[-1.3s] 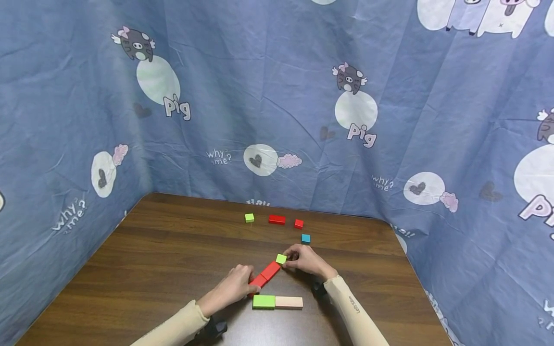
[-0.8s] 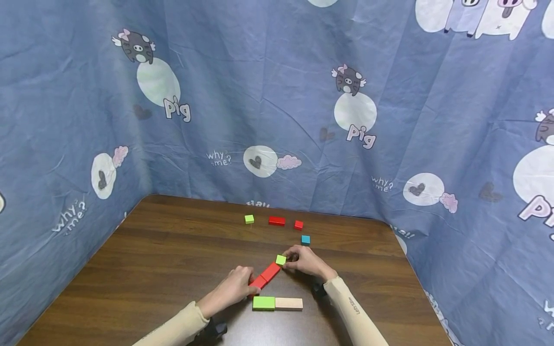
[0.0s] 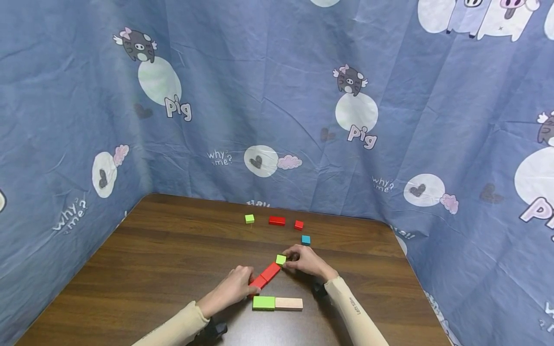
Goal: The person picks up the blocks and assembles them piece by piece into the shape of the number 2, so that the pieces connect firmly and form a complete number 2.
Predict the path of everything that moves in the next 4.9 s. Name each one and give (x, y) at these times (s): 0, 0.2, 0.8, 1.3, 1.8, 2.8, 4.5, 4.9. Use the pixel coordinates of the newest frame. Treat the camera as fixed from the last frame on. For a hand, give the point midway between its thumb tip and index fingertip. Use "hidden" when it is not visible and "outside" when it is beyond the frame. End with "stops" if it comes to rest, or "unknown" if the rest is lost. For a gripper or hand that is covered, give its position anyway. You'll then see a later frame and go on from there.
small blue cube: (306, 239) (306, 239) (306, 239) (305, 240) (306, 240) (304, 241) (286, 248) (284, 249)
right hand: (275, 260) (278, 255) (292, 243) (299, 237) (302, 235) (298, 240) (280, 246) (279, 247)

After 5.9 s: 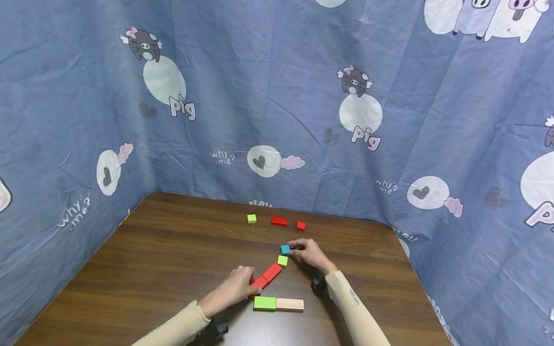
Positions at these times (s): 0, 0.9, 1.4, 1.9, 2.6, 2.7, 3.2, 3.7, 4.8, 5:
right hand: (281, 247) (279, 249) (280, 249) (283, 245) (294, 237) (296, 235) (300, 227) (300, 224) (295, 225) (295, 226)

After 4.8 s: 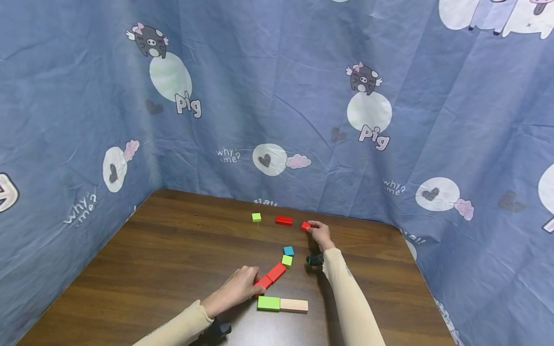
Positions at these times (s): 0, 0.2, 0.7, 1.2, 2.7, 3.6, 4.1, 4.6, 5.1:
small red cube: (306, 226) (306, 227) (303, 231) (301, 233) (296, 235) (288, 240) stops
right hand: (300, 225) (300, 226) (298, 230) (296, 230) (292, 234) (284, 236) stops

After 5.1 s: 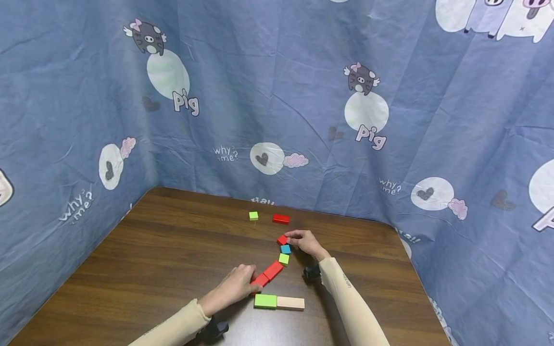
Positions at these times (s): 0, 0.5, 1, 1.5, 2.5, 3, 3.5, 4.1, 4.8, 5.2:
left hand: (250, 284) (251, 284) (251, 284) (251, 283) (253, 278) (243, 260) (248, 233) (262, 214) (269, 215) (270, 217)

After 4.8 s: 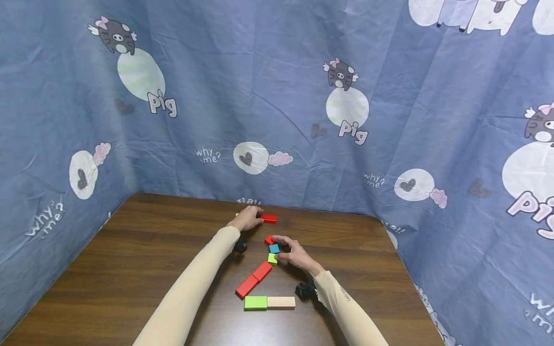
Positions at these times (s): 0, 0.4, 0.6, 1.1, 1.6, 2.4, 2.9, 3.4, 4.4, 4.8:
red rectangular block: (269, 218) (269, 219) (269, 220) (268, 222) (265, 224) (257, 229) (255, 232) stops
left hand: (256, 215) (257, 217) (257, 218) (256, 220) (252, 221) (245, 227) (243, 230) stops

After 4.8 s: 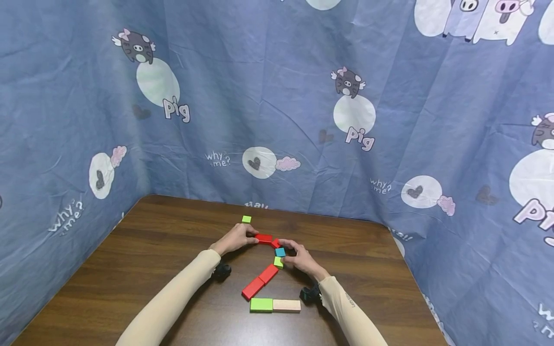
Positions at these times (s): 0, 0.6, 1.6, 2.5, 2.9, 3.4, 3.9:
small lime green cube: (247, 219) (247, 219) (247, 219) (244, 222) (243, 224) (244, 231) hidden
left hand: (252, 237) (247, 227) (240, 218) (237, 222) (235, 224) (235, 230) unknown

